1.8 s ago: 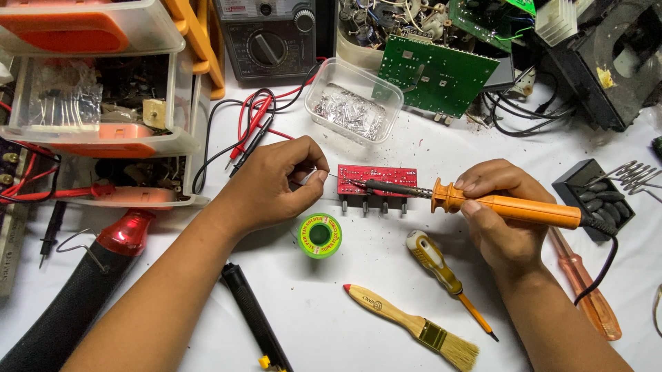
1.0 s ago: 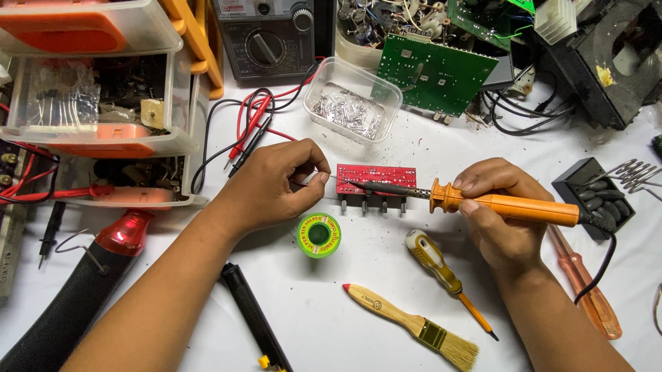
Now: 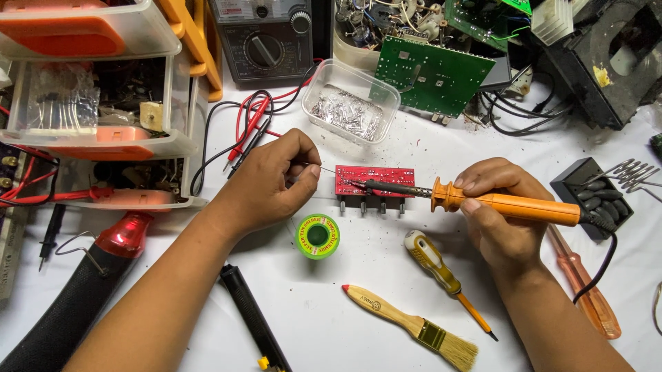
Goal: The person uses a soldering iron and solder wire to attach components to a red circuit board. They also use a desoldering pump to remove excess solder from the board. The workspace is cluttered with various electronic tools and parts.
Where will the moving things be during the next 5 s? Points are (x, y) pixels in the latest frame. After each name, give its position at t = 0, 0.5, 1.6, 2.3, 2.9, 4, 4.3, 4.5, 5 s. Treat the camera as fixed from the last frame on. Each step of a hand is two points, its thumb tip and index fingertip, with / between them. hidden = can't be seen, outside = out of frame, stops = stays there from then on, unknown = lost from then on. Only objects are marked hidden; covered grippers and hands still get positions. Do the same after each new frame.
orange soldering iron: (485, 202) (486, 203) (484, 203) (490, 203) (489, 203) (493, 203) (507, 193) (513, 191) (513, 191)
thin solder wire: (327, 169) (332, 176) (332, 170) (337, 176) (338, 178) (324, 151) (319, 126) (327, 120) (321, 140)
green solder spool: (318, 236) (318, 236) (318, 236) (318, 236) (318, 236) (318, 236) (320, 237) (312, 227) (307, 222)
left hand: (314, 175)/(312, 167) (319, 179)/(317, 179) (321, 172)/(317, 170) (325, 177)/(323, 177) (326, 180)/(324, 178) (312, 149)/(309, 149) (305, 125)/(307, 123) (312, 119)/(314, 116) (306, 140)/(310, 131)
right hand: (470, 203)/(474, 195) (470, 206)/(475, 195) (470, 206)/(473, 197) (475, 204)/(478, 196) (474, 205)/(478, 196) (482, 205)/(485, 196) (498, 193)/(503, 186) (500, 190)/(509, 183) (500, 187)/(509, 182)

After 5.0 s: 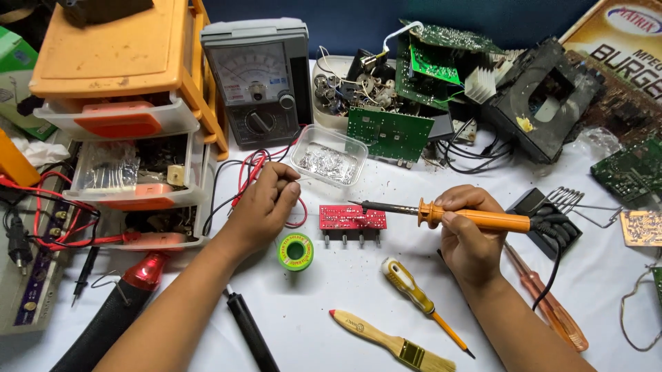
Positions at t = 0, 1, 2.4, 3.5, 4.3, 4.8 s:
thin solder wire: (305, 186) (319, 196) (329, 202) stops
left hand: (293, 187)/(296, 180) (308, 199)/(308, 198) (317, 204)/(318, 199) stops

